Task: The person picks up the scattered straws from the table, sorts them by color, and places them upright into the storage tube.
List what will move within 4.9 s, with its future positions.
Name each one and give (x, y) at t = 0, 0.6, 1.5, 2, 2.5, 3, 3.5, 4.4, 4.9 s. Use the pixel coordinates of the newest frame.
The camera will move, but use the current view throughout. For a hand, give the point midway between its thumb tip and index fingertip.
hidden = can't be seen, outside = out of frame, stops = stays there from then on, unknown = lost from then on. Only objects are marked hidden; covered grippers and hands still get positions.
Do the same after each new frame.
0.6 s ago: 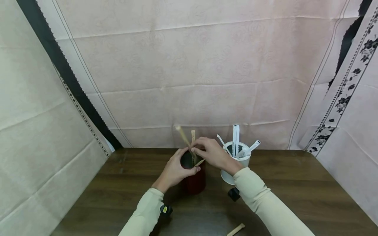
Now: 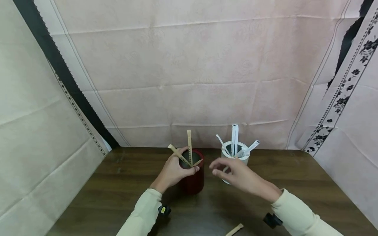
brown paper-wrapped straw: (234, 231) (224, 216) (209, 192) (224, 132) (202, 146) (200, 162) stops
right hand: (209, 171) outside (214, 198) (216, 131) (199, 143) (211, 168) (275, 204) unknown

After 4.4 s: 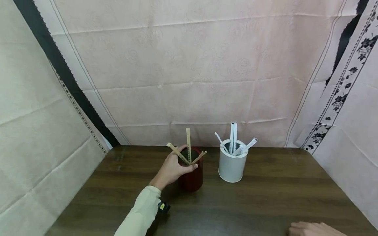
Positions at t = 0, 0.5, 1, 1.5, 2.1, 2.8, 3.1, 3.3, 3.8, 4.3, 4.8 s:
brown paper-wrapped straw: hidden (268, 220) (242, 164) (215, 124) (201, 136) (199, 144) (197, 147) (197, 148) (199, 149) stops

